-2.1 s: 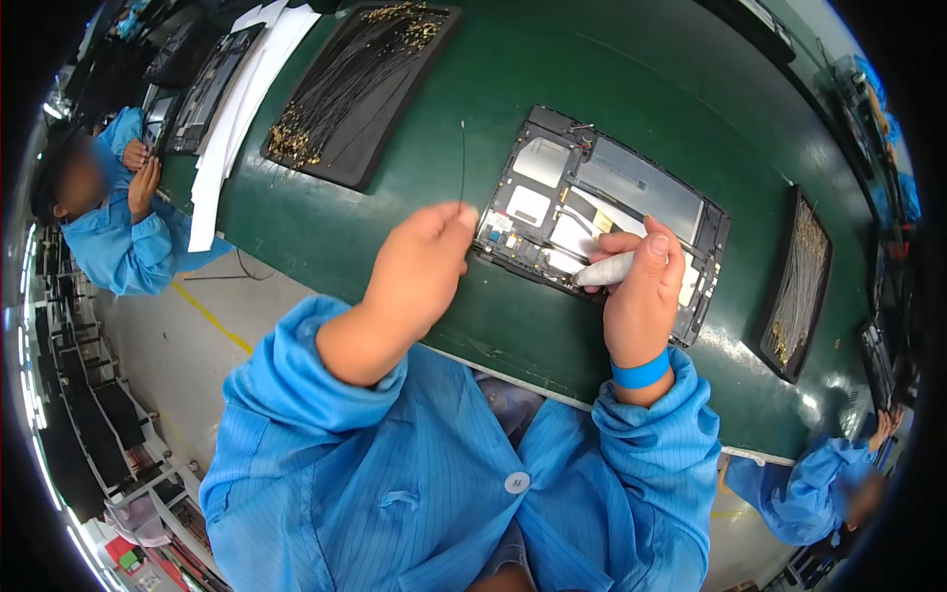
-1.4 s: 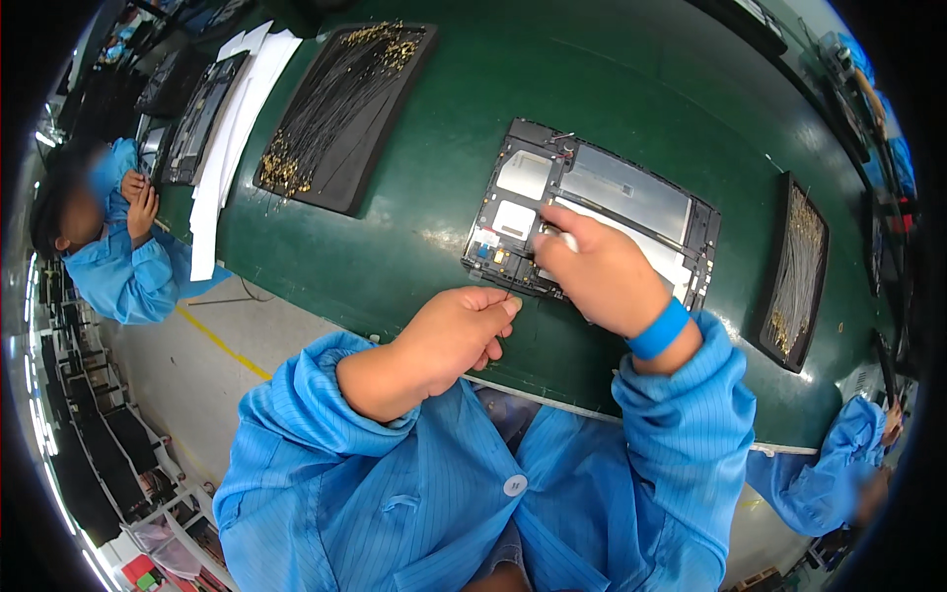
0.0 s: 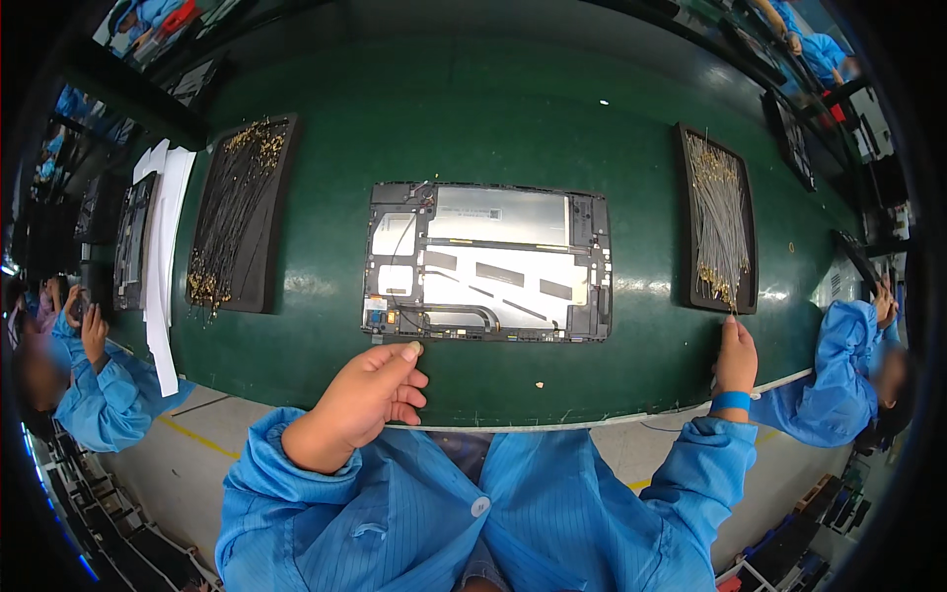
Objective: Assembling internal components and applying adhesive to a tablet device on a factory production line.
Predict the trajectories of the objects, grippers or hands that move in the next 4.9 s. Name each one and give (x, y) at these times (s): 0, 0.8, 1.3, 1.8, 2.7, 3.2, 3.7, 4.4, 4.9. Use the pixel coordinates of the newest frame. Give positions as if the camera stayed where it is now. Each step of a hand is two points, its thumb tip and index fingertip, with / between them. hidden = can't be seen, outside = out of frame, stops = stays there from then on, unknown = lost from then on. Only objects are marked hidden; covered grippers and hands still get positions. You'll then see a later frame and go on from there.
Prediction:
open tablet chassis: (487, 262) (487, 262) (487, 262) (487, 262) (487, 262) (488, 262) (493, 259) (410, 75) (353, 35)
white wrapped pointed tool: hidden (720, 361) (707, 379) (587, 394) (575, 337) (580, 336) (587, 253) (587, 147) (530, 176)
thin grey antenna cable: hidden (730, 292) (689, 186) (415, 338) (476, 304) (500, 300) hidden hidden hidden
left hand: (411, 348)/(425, 360) (412, 348)/(425, 355) (496, 410)/(498, 368) (513, 370)/(526, 355) (508, 349)/(522, 331) (466, 296)/(475, 287) (390, 256)/(381, 250) (403, 232)/(374, 208) (409, 235)/(396, 221)
right hand: (731, 316)/(727, 321) (737, 315)/(728, 319) (754, 332)/(740, 323) (581, 340)/(560, 336) (595, 331)/(596, 306) (617, 303)/(608, 281) (633, 307)/(613, 313) (568, 82)/(561, 97) (524, 113)/(523, 123)

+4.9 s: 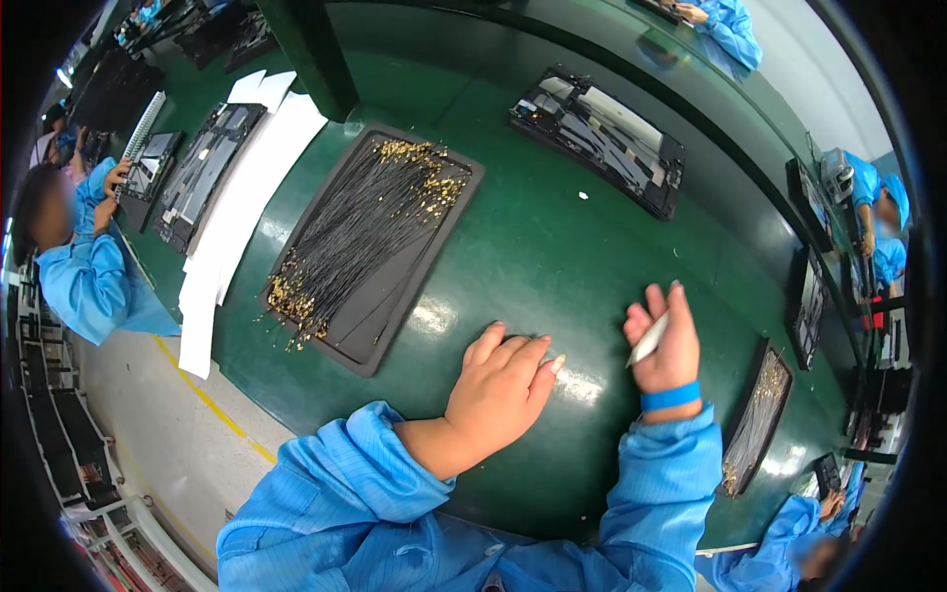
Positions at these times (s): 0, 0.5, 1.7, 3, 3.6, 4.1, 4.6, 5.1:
white wrapped pointed tool: (648, 340) (590, 412) (587, 415) (593, 425) (594, 428) stops
left hand: (549, 366)/(540, 343) (546, 385)/(545, 358) (547, 391)/(548, 364) (552, 402)/(552, 374) (552, 405)/(554, 377) unknown
right hand: (676, 291)/(662, 286) (626, 365)/(617, 345) (622, 364)/(611, 347) (626, 374)/(615, 355) (628, 378)/(617, 358) stops

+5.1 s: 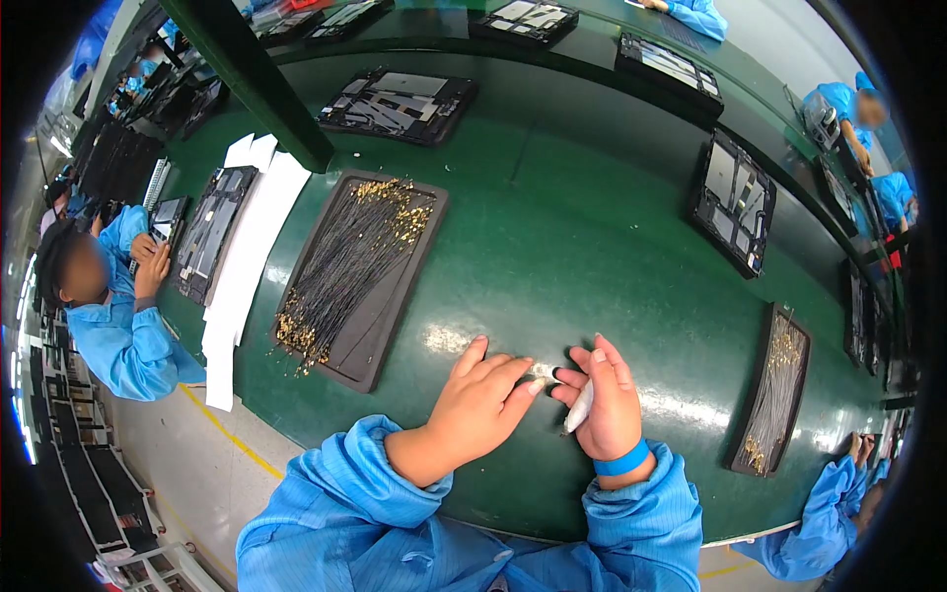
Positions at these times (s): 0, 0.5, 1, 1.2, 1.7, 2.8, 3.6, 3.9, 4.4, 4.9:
open tablet chassis: (732, 203) (732, 203) (711, 186) (707, 174) (640, 309) (607, 436) (600, 429) stops
white wrapped pointed tool: (578, 405) (579, 404) (713, 279) (706, 266) (573, 458) hidden (510, 515) (519, 528) (542, 519) (566, 507)
thin black antenna cable: hidden hidden hidden hidden hidden hidden hidden (362, 247) (482, 454) (388, 464)

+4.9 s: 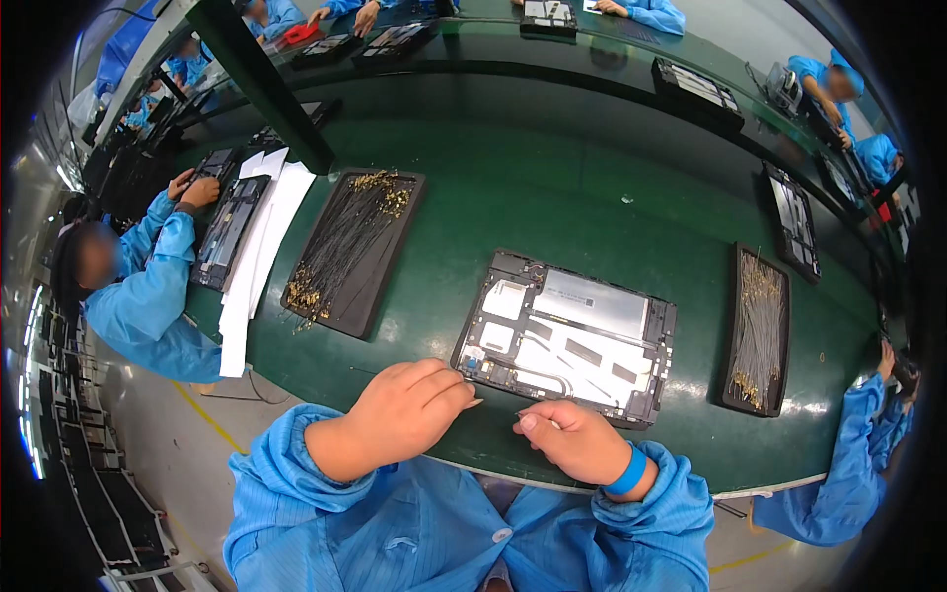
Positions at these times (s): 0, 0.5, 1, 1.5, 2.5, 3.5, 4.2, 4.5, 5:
white wrapped pointed tool: (550, 426) (552, 443) (562, 448) (583, 390) (558, 386) (566, 375) (553, 380) (568, 376) (564, 366)
thin black antenna cable: (377, 373) (495, 416) (416, 400) (423, 391) (426, 386) (428, 383) (429, 379) (428, 379) (469, 375)
left hand: (463, 405)/(466, 392) (487, 418)/(495, 396) (506, 430)/(513, 416) (514, 400)/(518, 387) (512, 400)/(518, 385) (512, 396)/(517, 384) (507, 398)/(516, 382) (509, 399)/(505, 384) (466, 390)/(470, 386)
right hand: (526, 424)/(519, 422) (519, 425)/(518, 434) (532, 420)/(529, 433) (624, 356)/(609, 334) (575, 377)/(574, 355) (599, 348)/(588, 337) (559, 363)/(558, 357) (539, 359)/(541, 361) (599, 325)/(583, 318)

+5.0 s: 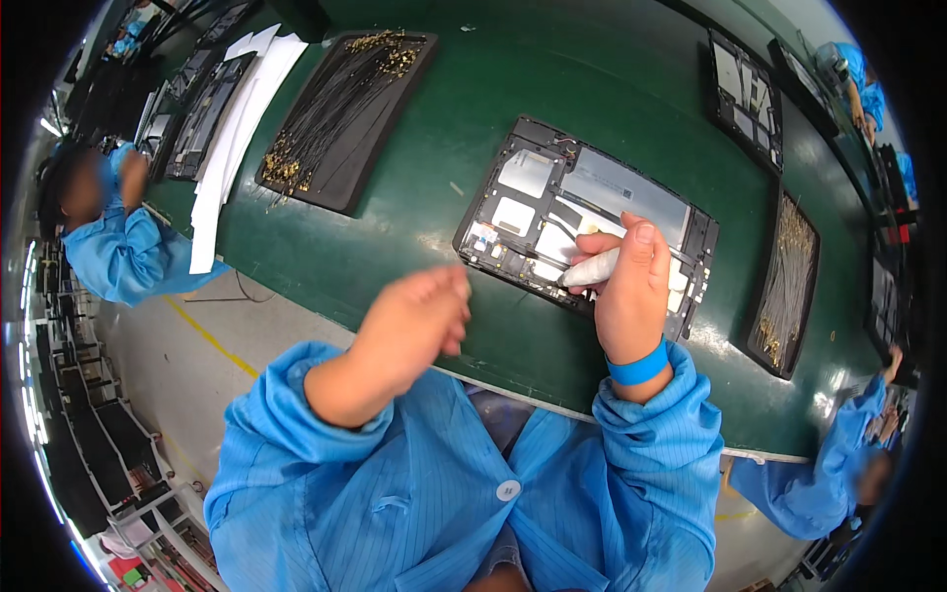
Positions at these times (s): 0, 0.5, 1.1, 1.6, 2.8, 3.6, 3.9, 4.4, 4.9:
open tablet chassis: (589, 225) (589, 225) (589, 225) (589, 225) (589, 225) (577, 239) (569, 63) outside outside
open tablet chassis: (744, 98) (744, 98) (744, 98) (744, 98) (744, 98) (744, 98) (744, 98) (744, 98) outside
white wrapped pointed tool: (590, 269) (563, 229) hidden hidden (641, 308) (652, 381) (605, 214) (613, 109) (595, 78)
thin black antenna cable: (471, 266) (508, 262) (481, 177) (481, 177) (481, 177) hidden hidden hidden hidden
thin grey antenna cable: hidden hidden (772, 311) (769, 290) (492, 280) (544, 253) (507, 34) hidden hidden
left hand: (465, 284)/(470, 281) (514, 303)/(514, 296) (458, 259)/(485, 269) (463, 272)/(481, 275) (574, 304)/(591, 292) (471, 174)/(455, 170) (453, 89)/(485, 104) (407, 1)/(421, 11) (463, 30)/(475, 52)
right hand: (642, 226)/(618, 216) (543, 224)/(545, 209) (762, 336)/(770, 331) (764, 362)/(761, 362) (667, 314)/(677, 294) (661, 305)/(642, 310) (616, 129)/(583, 164) (646, 63)/(614, 81) (612, 33)/(594, 46)

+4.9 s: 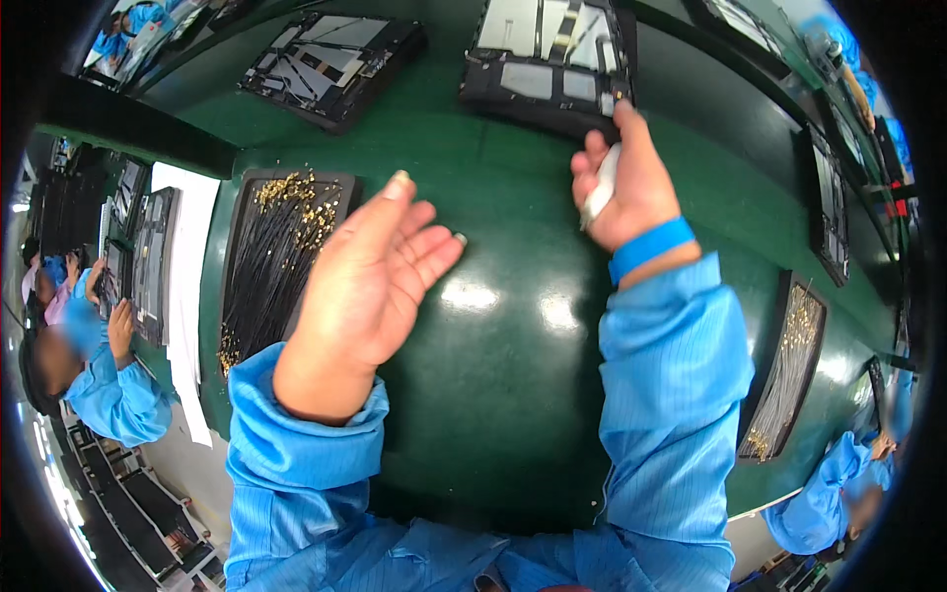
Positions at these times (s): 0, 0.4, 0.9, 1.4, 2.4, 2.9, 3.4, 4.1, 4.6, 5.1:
open tablet chassis: (547, 56) (542, 326) (546, 395) stops
white wrapped pointed tool: (601, 186) hidden hidden hidden (555, 492) (536, 470) (520, 485) (563, 432) (535, 423) hidden
thin black antenna cable: hidden hidden hidden (309, 286) (368, 447) (365, 447) (362, 446) (378, 422) (457, 441) (435, 370)
left hand: (393, 180)/(423, 191) (445, 339)/(471, 302) (311, 285)/(286, 261) (307, 325)/(298, 324) (471, 450)/(479, 445) (467, 451)/(476, 442) (460, 452)/(469, 441) (404, 442)/(408, 414) (471, 455)/(482, 438) (413, 428)/(444, 429)
right hand: (625, 109)/(598, 130) (461, 502)/(458, 487) (438, 495)/(438, 464) (432, 462)/(432, 436) (576, 450)/(558, 422) (573, 474)/(579, 429) (493, 471)/(500, 449) (626, 417)/(599, 369) (525, 414)/(523, 374) (663, 388)/(655, 371)

